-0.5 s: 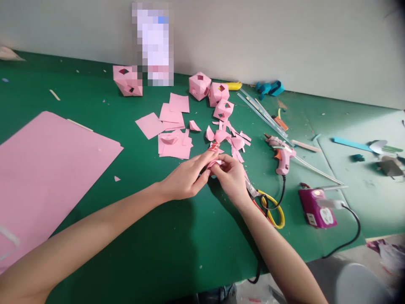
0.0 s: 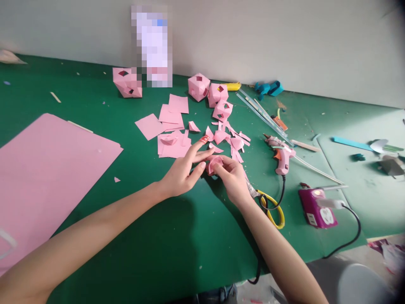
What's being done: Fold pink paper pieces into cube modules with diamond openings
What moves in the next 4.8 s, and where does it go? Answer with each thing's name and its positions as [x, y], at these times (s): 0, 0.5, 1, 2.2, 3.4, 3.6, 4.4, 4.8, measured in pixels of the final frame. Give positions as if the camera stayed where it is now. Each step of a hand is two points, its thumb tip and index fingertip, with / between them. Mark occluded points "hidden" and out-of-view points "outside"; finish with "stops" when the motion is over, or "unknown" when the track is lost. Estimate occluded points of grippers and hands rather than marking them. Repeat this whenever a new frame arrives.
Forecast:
folded pink paper piece: [215, 165] [201, 164] [201, 164] [199, 163] [199, 157] [198, 157] stops
pink hot glue gun: [282, 152] [282, 152] [282, 152] [282, 152] [282, 149] [288, 145] [238, 147] [238, 147]
left hand: [206, 166]/[209, 138] [203, 158]/[203, 143] [207, 161]/[205, 143] [204, 159]/[198, 145] [199, 154]/[195, 144] stops
right hand: [210, 163]/[207, 162] [201, 166]/[196, 168] [207, 164]/[205, 169] [204, 161]/[205, 164] [271, 155]/[287, 161] [278, 155]/[292, 155] [235, 160]/[244, 156] [236, 159]/[244, 157]

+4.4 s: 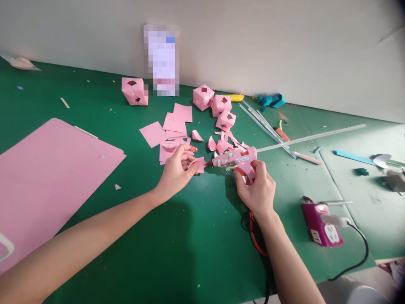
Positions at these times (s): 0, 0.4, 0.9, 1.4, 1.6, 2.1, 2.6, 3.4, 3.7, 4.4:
pink hot glue gun: [240, 159] [241, 159] [241, 158] [246, 157] [242, 158] [240, 158] [240, 158] [243, 157] [242, 157] [284, 161]
right hand: [237, 171]/[246, 167] [238, 170]/[246, 168] [237, 170]/[248, 169] [238, 169]/[251, 169] [236, 170]/[250, 169] [234, 172]/[246, 170] [236, 171]/[247, 170] [237, 170]/[249, 169] [237, 170]/[250, 168] [282, 163]/[293, 168]

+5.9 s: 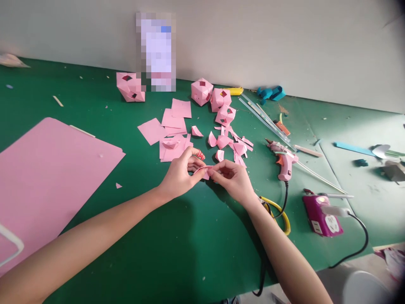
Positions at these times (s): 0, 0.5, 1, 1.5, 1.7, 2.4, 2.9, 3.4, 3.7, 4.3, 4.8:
folded pink paper piece: [205, 171] [210, 168] [205, 169] [210, 173] [211, 172] [212, 173] [212, 173] [212, 172] [211, 171] [226, 165] [227, 158]
folded pink paper piece: [169, 144] [169, 144] [169, 144] [169, 144] [169, 144] [169, 144] [169, 144] [169, 144] [169, 144] [169, 144] [186, 150]
left hand: [208, 170]/[201, 160] [208, 167]/[202, 156] [205, 166]/[206, 165] [210, 170]/[209, 165] [210, 168]/[209, 165] [212, 170]/[213, 164] [210, 170]/[211, 163] [210, 170]/[211, 162] [213, 174]/[212, 163] [208, 164]/[208, 151] [176, 140]/[182, 124]
right hand: [206, 172]/[210, 173] [210, 167]/[214, 170] [207, 170]/[207, 174] [211, 172]/[217, 180] [211, 171]/[218, 180] [214, 171]/[218, 178] [212, 171]/[217, 179] [211, 172]/[209, 172] [213, 173]/[209, 173] [226, 165]/[225, 170] [231, 158]/[228, 166]

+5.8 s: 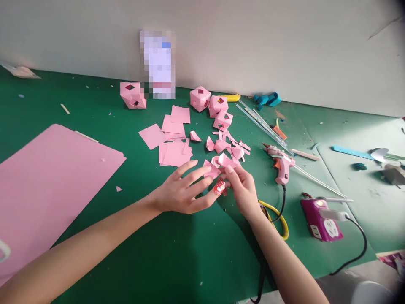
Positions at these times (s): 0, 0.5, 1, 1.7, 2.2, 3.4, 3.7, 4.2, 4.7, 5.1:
folded pink paper piece: [225, 162] [221, 162] [234, 156] [226, 165] [220, 158] [216, 161] stops
folded pink paper piece: [211, 170] [213, 175] [216, 176] [217, 177] [217, 177] [213, 172] [208, 172] [205, 170] [200, 169] [204, 170]
left hand: [211, 190]/[215, 193] [213, 195]/[213, 196] [211, 196]/[213, 199] [213, 196]/[213, 199] [215, 198]/[214, 198] [210, 176]/[209, 164] [208, 174]/[207, 160] [206, 169]/[204, 159] [200, 172]/[203, 161] [203, 169]/[200, 156]
right hand: [226, 164]/[217, 169] [219, 172]/[213, 176] [235, 158]/[222, 179] [229, 167]/[227, 160] [236, 163]/[228, 152] [214, 172]/[214, 170] [211, 174]/[211, 168] [208, 174]/[208, 170] [205, 179]/[202, 172] [208, 176]/[206, 170]

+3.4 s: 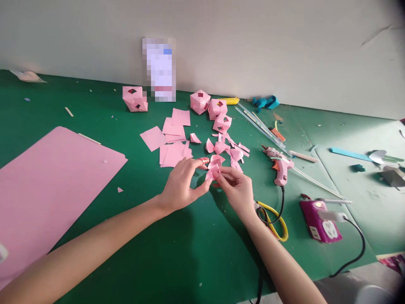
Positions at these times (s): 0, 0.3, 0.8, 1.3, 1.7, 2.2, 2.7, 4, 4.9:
folded pink paper piece: [213, 173] [208, 173] [205, 171] [200, 171] [204, 171] [204, 174] [204, 173] [201, 167] [200, 166]
pink hot glue gun: [280, 163] [280, 163] [280, 163] [280, 163] [280, 163] [280, 163] [280, 163] [280, 161] [247, 158]
left hand: [210, 177]/[208, 166] [208, 175]/[206, 161] [205, 171]/[203, 161] [200, 173]/[202, 162] [203, 170]/[200, 158] [203, 171]/[200, 159] [203, 170]/[199, 159] [201, 166]/[194, 156] [201, 165]/[194, 156]
right hand: [213, 173]/[214, 171] [210, 175]/[211, 170] [207, 175]/[207, 171] [205, 180]/[202, 173] [208, 177]/[206, 172] [208, 172]/[208, 176] [210, 171]/[209, 177] [277, 162]/[289, 172] [240, 168]/[256, 166]

